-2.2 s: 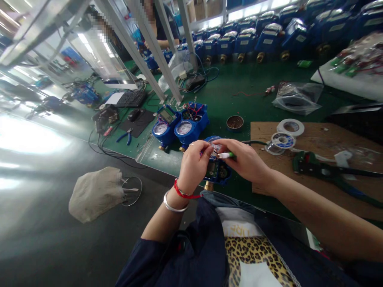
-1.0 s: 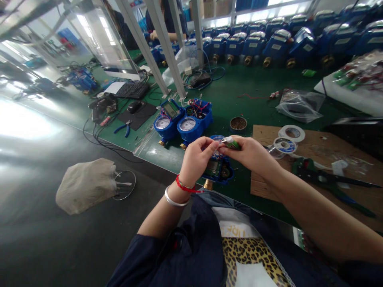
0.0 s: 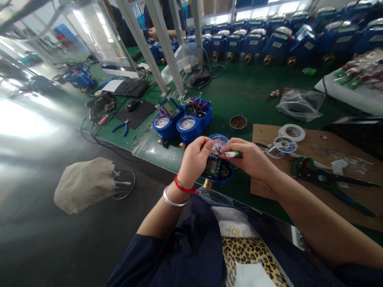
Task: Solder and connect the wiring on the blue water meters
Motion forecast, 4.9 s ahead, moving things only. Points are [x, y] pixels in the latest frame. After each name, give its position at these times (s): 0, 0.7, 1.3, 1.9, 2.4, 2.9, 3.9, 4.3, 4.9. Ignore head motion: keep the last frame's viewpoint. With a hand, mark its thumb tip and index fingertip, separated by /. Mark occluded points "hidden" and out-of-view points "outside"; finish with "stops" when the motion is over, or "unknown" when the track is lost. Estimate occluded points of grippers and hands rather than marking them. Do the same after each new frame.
green lighter: [233, 154] [249, 156] [247, 159] [246, 158] [250, 169] [245, 168] [245, 170] [244, 169] [246, 155]
thin water meter wires: [217, 151] [232, 162] [231, 164] stops
left hand: [213, 142]/[212, 149] [231, 168]/[233, 170] [230, 178]/[238, 175] [227, 173]/[230, 171] stops
right hand: [222, 156]/[222, 157] [233, 159]/[237, 167] [232, 163]/[234, 171] [231, 163]/[235, 171] [246, 155]/[243, 177] [237, 158]/[243, 175] [236, 160]/[244, 177] [235, 157]/[243, 176] [231, 158]/[238, 169]

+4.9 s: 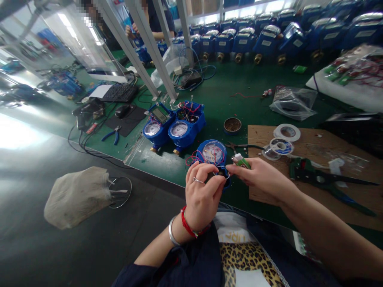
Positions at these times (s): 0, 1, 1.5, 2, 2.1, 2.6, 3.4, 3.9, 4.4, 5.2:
green lighter: [242, 162] [226, 160] [239, 171] [242, 171] [242, 171] [245, 167] [247, 166] [253, 165] [253, 165] [256, 165]
left hand: [222, 180]/[225, 182] [221, 181]/[225, 182] [224, 183]/[226, 182] [226, 168]/[228, 168] [227, 168]/[228, 170] [225, 168]/[226, 171] [225, 167]/[227, 172] [221, 166]/[226, 171] [223, 165]/[228, 170] [226, 166]/[230, 172]
right hand: [226, 167]/[235, 177] [222, 162]/[220, 152] [228, 172]/[230, 158] [230, 173]/[231, 155] [231, 174]/[230, 157] [235, 174]/[235, 172] [235, 171]/[235, 169] [236, 172]/[239, 173] [237, 172]/[239, 172] [236, 172]/[242, 170]

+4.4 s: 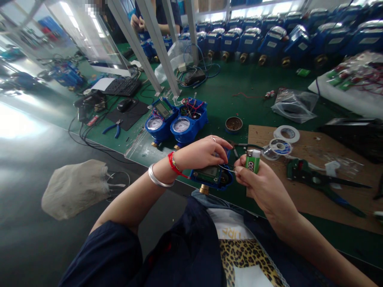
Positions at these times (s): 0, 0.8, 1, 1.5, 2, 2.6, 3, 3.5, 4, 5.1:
green lighter: [253, 162] [256, 162] [251, 163] [247, 163] [247, 169] [240, 169] [238, 171] [238, 172] [238, 170] [233, 151]
thin water meter wires: [228, 167] [229, 169] [227, 168] [228, 169] [225, 166] [222, 165] stops
left hand: [223, 161]/[228, 166] [226, 162]/[230, 168] [223, 160]/[229, 161] [228, 176]/[225, 178] [224, 176]/[229, 174] [222, 177]/[226, 177] [221, 175]/[223, 176] [222, 175]/[223, 176] [223, 176]/[224, 177] [224, 178]/[224, 178]
right hand: [236, 169]/[238, 168] [236, 168]/[242, 166] [233, 167]/[237, 167] [238, 164]/[234, 170] [243, 156]/[233, 168] [229, 157]/[241, 176] [228, 162]/[239, 178] [229, 163]/[239, 180] [228, 161]/[239, 179] [223, 159]/[238, 165]

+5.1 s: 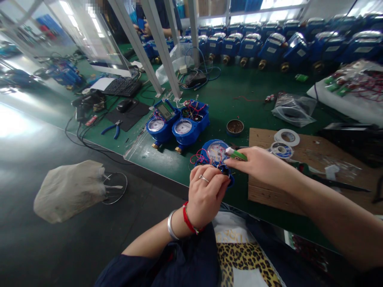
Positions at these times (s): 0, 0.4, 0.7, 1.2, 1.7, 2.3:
green lighter: [236, 154] [238, 156] [233, 156] [245, 166] [241, 171] [241, 171]
right hand: [226, 161]/[241, 168] [227, 163]/[232, 164] [227, 163]/[229, 162] [239, 154]/[250, 177] [233, 164]/[246, 180] [230, 163]/[244, 180]

